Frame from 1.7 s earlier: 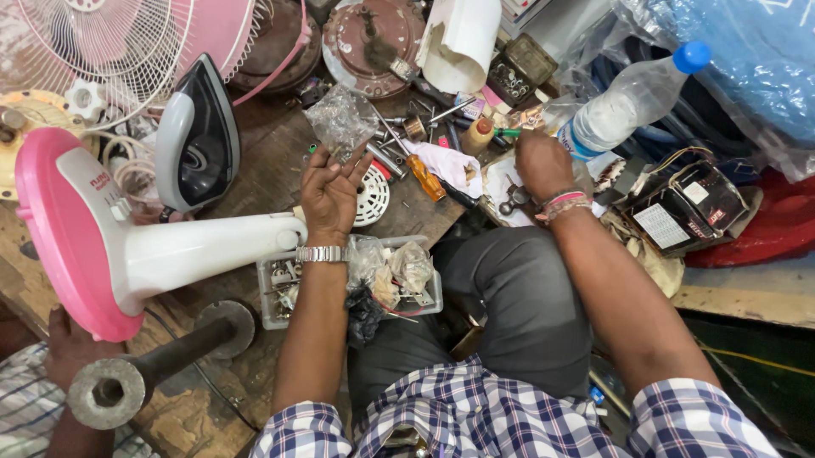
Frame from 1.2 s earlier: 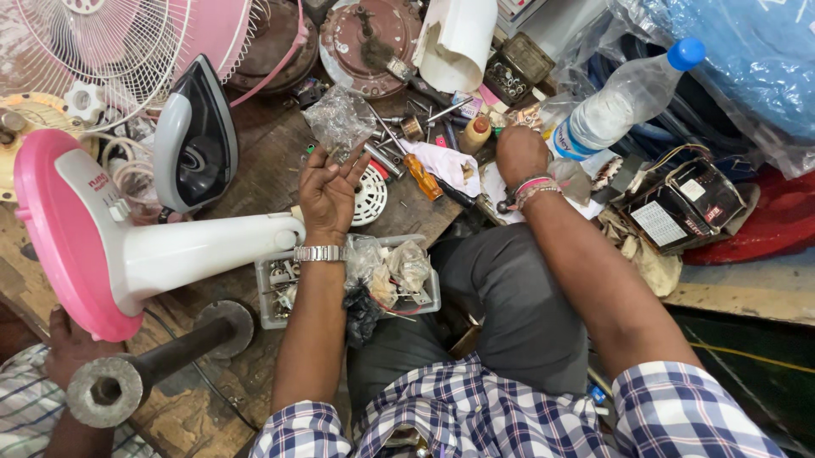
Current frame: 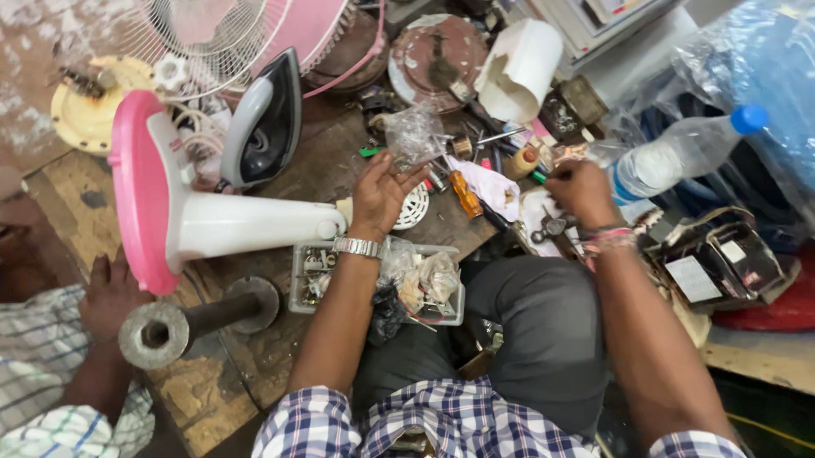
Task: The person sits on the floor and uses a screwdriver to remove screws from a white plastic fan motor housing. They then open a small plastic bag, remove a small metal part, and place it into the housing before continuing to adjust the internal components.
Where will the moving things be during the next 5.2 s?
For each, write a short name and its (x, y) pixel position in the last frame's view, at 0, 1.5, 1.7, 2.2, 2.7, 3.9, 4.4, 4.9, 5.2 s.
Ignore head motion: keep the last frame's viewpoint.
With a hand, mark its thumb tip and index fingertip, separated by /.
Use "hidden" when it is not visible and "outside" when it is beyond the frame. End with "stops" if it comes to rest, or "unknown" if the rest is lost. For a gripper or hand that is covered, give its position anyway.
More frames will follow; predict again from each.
small clear plastic bag of metal parts: (414, 135) (375, 118) (371, 119) (373, 120) (375, 122) (379, 123) (382, 121) (422, 140) (434, 171)
left hand: (387, 159)/(393, 151) (360, 149)/(364, 144) (358, 150)/(365, 142) (361, 151)/(367, 137) (361, 151)/(365, 146) (363, 154)/(367, 144) (367, 151)/(372, 143) (400, 163)/(403, 154) (412, 171)/(421, 157)
right hand: (544, 177)/(550, 171) (451, 217)/(455, 217) (450, 220)/(454, 219) (425, 209)/(428, 202) (421, 219)/(410, 210) (411, 212)/(415, 207) (412, 214)/(415, 209) (439, 166)/(453, 135) (459, 159)/(444, 152)

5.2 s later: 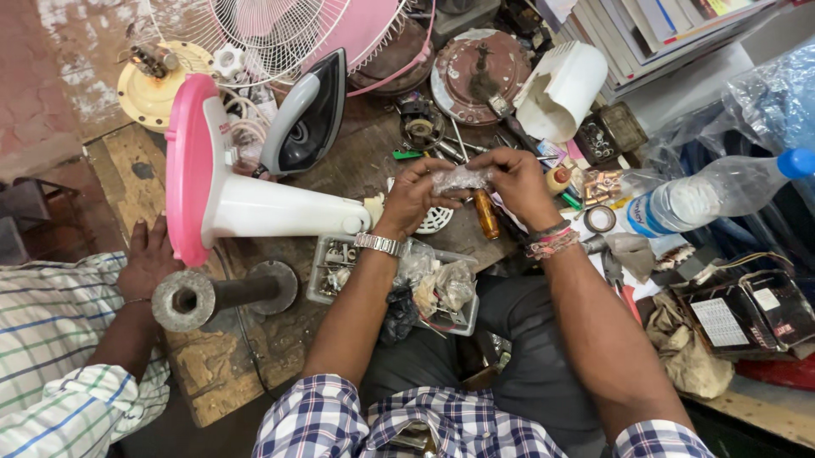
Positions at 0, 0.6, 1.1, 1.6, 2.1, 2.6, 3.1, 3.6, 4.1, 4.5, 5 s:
small clear plastic bag of metal parts: (460, 181) (476, 182) (473, 175) (458, 180) (455, 160) (369, 169) (347, 293) (355, 283) (399, 257) (408, 267) (408, 267)
crumpled black plastic bag: (400, 312) (400, 312) (400, 312) (400, 312) (400, 312) (394, 294) (388, 275) (375, 272) (367, 265) (381, 291) (381, 291)
left hand: (438, 178)/(450, 166) (453, 181)/(463, 164) (457, 185)/(454, 183) (448, 177)/(452, 178) (463, 168)/(460, 160) (373, 164)/(370, 153) (334, 289)/(337, 271) (347, 304)/(348, 288) (340, 291)/(325, 267) (332, 278)/(337, 266) (340, 281)/(339, 278)
right hand: (486, 173)/(473, 164) (483, 187)/(483, 162) (483, 174)/(490, 165) (465, 189)/(466, 169) (470, 168)/(481, 152) (403, 312)/(398, 287) (405, 272)/(410, 255) (399, 298)/(387, 280) (386, 303)/(390, 293) (459, 229)/(461, 222) (482, 208)/(489, 201)

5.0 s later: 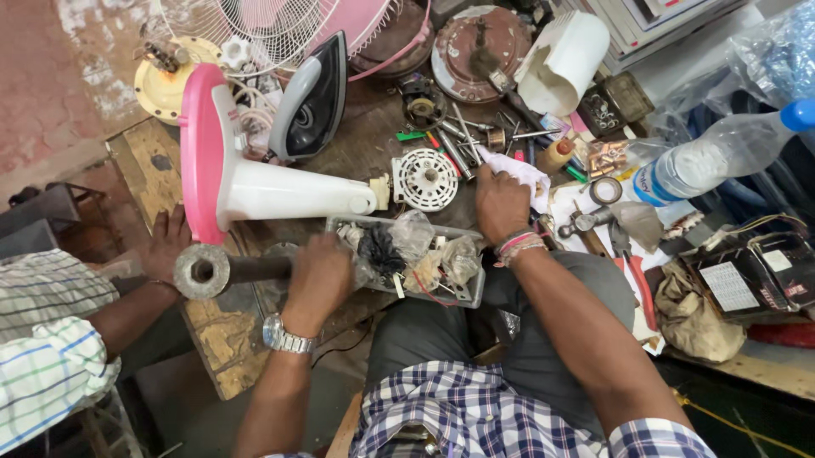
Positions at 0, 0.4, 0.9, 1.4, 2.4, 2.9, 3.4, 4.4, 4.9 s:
orange-handled screwdriver: (481, 163) (492, 170) (462, 175) (461, 176) (453, 177) (451, 172) (441, 168) (450, 159) (472, 155)
left hand: (344, 258)/(343, 256) (433, 193)/(446, 161) (453, 195)/(458, 184) (447, 195)/(456, 180) (423, 217)/(426, 164) (426, 217)/(429, 164) stops
right hand: (483, 182)/(490, 175) (514, 172)/(534, 137) (480, 181)/(491, 132) (472, 181)/(487, 134) (463, 185)/(488, 150) (478, 167)/(463, 149) (449, 152)/(457, 122) (461, 153)/(475, 136) (497, 148)/(518, 131)

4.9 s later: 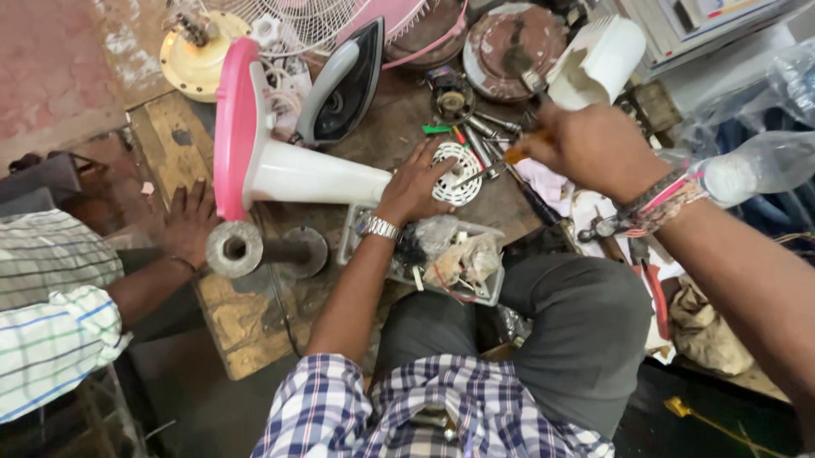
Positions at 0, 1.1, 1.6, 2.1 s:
orange-handled screwdriver: (507, 158) (506, 149) (548, 149) (500, 158)
clear plastic parts box: (422, 254) (422, 254) (422, 254) (434, 271)
left hand: (443, 217)/(451, 169) (441, 217)/(451, 170) (443, 214)/(448, 164) (479, 290)/(477, 272)
right hand: (525, 154)/(546, 139) (525, 146)/(543, 140) (561, 168)/(571, 150) (534, 193)/(527, 176)

